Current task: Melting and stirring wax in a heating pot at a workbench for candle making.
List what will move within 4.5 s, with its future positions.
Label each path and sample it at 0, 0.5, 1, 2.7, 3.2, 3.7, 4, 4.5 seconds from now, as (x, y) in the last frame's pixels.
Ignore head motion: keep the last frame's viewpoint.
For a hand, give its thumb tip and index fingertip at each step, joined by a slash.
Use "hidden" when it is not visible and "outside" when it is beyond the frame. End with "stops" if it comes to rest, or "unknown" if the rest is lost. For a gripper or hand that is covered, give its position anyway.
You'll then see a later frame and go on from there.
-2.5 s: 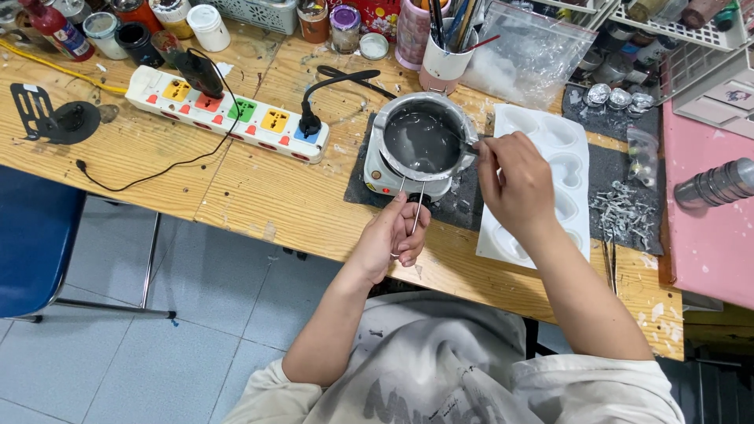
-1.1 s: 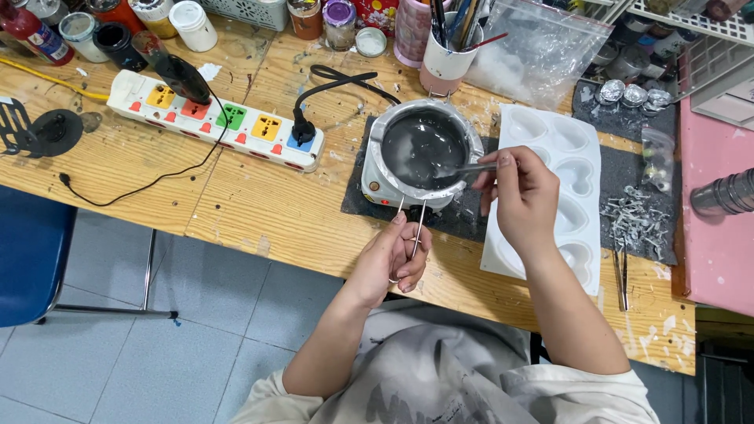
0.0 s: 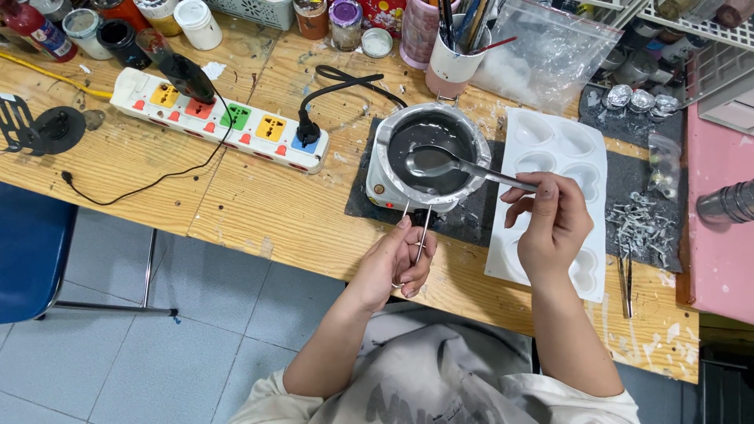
metal spoon: (467, 168) (467, 171) (463, 179) (458, 168) (478, 170) (453, 177) (456, 185) (459, 190)
right hand: (544, 185)/(527, 180) (546, 183)/(525, 179) (500, 173)/(487, 176) (512, 177)/(495, 174) (510, 166)/(499, 169) (525, 177)/(501, 179) (525, 200)/(506, 197) (527, 217)/(509, 210)

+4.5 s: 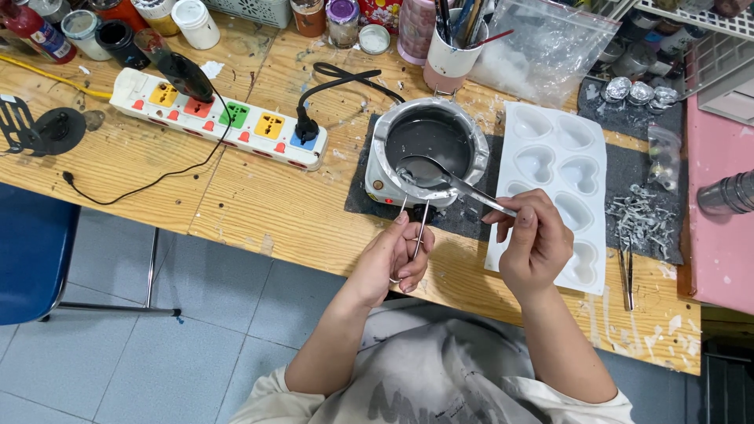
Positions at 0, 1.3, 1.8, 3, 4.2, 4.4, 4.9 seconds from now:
metal spoon: (457, 184) (646, 188) (735, 214) (458, 153) (457, 161) (457, 172) (459, 182)
right hand: (526, 210)/(508, 203) (753, 231)/(716, 224) outside (520, 143)/(498, 148) (536, 154)/(512, 158) (535, 175)/(513, 175) (527, 202)/(513, 198)

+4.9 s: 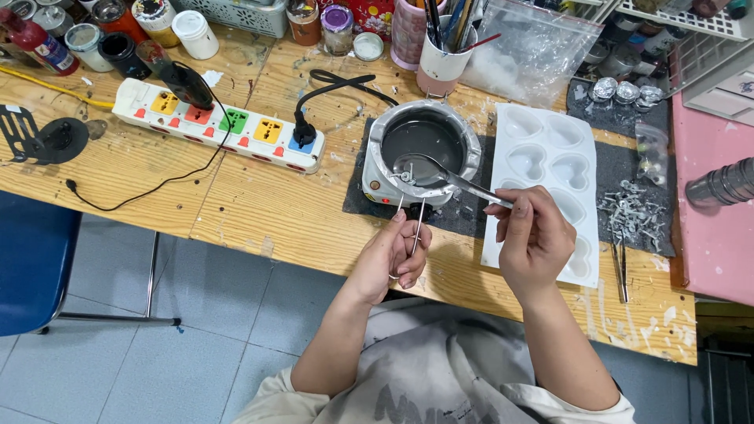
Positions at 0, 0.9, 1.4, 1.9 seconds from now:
metal spoon: (455, 180) (453, 179) (648, 194) (733, 210)
right hand: (521, 198)/(507, 194) (530, 176)/(507, 179) (735, 241)/(706, 229) outside

